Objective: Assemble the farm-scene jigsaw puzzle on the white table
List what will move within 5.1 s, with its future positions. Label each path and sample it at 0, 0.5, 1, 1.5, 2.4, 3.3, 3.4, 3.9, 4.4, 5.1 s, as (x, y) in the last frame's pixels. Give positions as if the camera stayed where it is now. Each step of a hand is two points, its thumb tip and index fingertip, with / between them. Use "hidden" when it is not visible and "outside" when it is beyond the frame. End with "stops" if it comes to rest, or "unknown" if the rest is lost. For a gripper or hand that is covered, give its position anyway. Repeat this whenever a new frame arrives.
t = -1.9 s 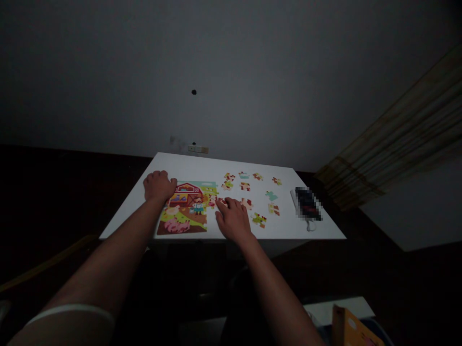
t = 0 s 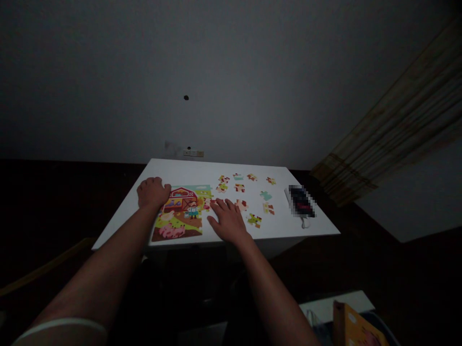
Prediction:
pink spotted cow puzzle piece: (241, 205) (241, 205) (239, 203) (241, 198) hidden (223, 212) (224, 212) (226, 205) (227, 204) (225, 212)
right hand: (210, 217)/(211, 204) (243, 206)/(240, 192) (244, 207)/(237, 198) (240, 203)/(238, 197) unknown

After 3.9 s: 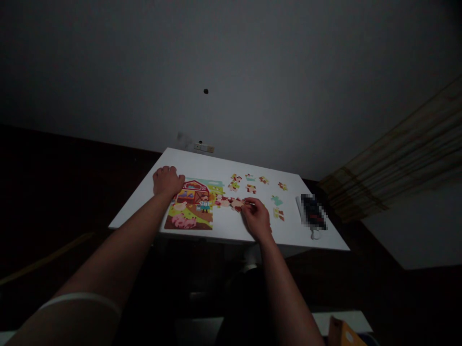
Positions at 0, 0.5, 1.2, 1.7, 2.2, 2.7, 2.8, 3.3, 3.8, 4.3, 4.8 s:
pink spotted cow puzzle piece: (239, 204) (240, 203) (236, 210) (230, 211) stops
left hand: (181, 175)/(175, 172) (180, 175)/(175, 172) (181, 175)/(175, 172) (181, 175)/(175, 172) (181, 176)/(176, 172) (181, 175)/(175, 171) (181, 175)/(175, 171) (181, 175)/(176, 171) (181, 174)/(176, 171) (169, 167)/(171, 168) (194, 245)/(200, 228)
right hand: (243, 206)/(244, 201) (243, 207)/(242, 194) (241, 207)/(241, 205) (234, 208)/(234, 206) (235, 209)/(236, 208) (232, 215)/(229, 209) (232, 214)/(229, 208) (244, 213)/(242, 201) (255, 213)/(251, 210) (259, 221)/(254, 220) (272, 225)/(269, 223)

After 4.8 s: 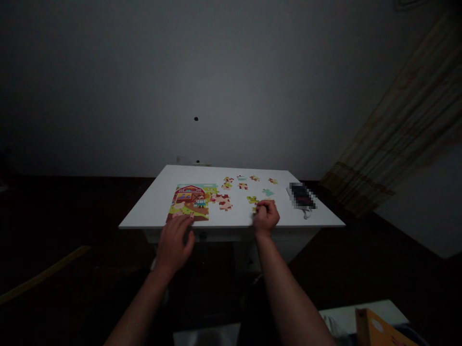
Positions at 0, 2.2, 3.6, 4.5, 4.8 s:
yellow and brown puzzle piece: hidden (268, 200) (209, 214) (206, 211) (206, 208)
right hand: (260, 207)/(258, 206) (273, 208)/(279, 208) (218, 213)/(218, 211) (213, 214)/(213, 212) (214, 213)/(214, 209)

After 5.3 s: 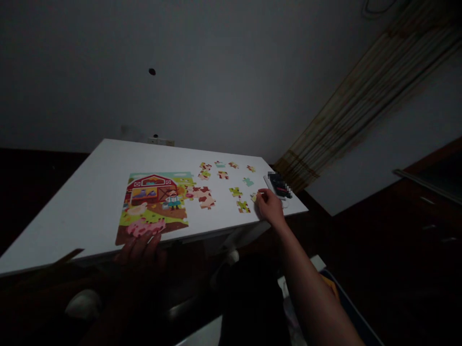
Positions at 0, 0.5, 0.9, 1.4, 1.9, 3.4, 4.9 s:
light teal puzzle piece: (248, 181) (247, 180) (239, 184) (193, 218) (193, 219) (194, 222) hidden
right hand: (258, 194)/(257, 192) (247, 184)/(250, 178) (240, 187)/(238, 178) (196, 217)/(189, 211) (195, 217)/(187, 212) (191, 224)/(185, 221) (224, 178)/(222, 173)

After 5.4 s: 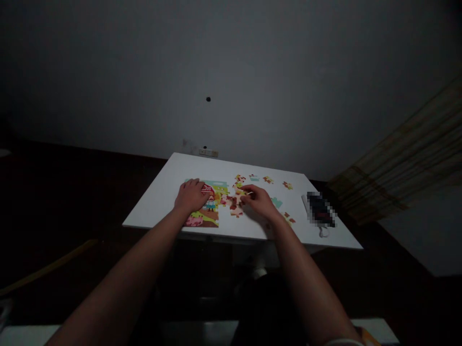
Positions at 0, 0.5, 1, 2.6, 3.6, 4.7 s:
pink, brown and yellow puzzle piece: (243, 193) (224, 207) (223, 206) (249, 205) (247, 210) (247, 210)
right hand: (242, 198)/(239, 191) (227, 209)/(222, 203) (225, 207)/(222, 200) (249, 203)/(252, 203) (249, 210)/(251, 210) (253, 204)/(253, 204)

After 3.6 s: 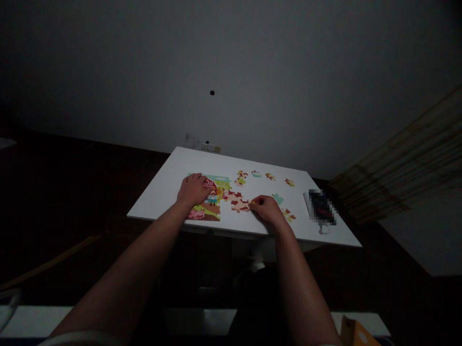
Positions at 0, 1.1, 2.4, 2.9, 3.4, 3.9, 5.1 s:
yellow-green and pink puzzle piece: (270, 176) (270, 176) (270, 176) (270, 176) (268, 177) (254, 190) (249, 214)
right hand: (251, 205)/(252, 206) (254, 200)/(254, 200) (291, 195)/(285, 194) (281, 182)/(278, 181) (266, 177)/(269, 172) (252, 194)/(254, 186) (251, 211)/(250, 211)

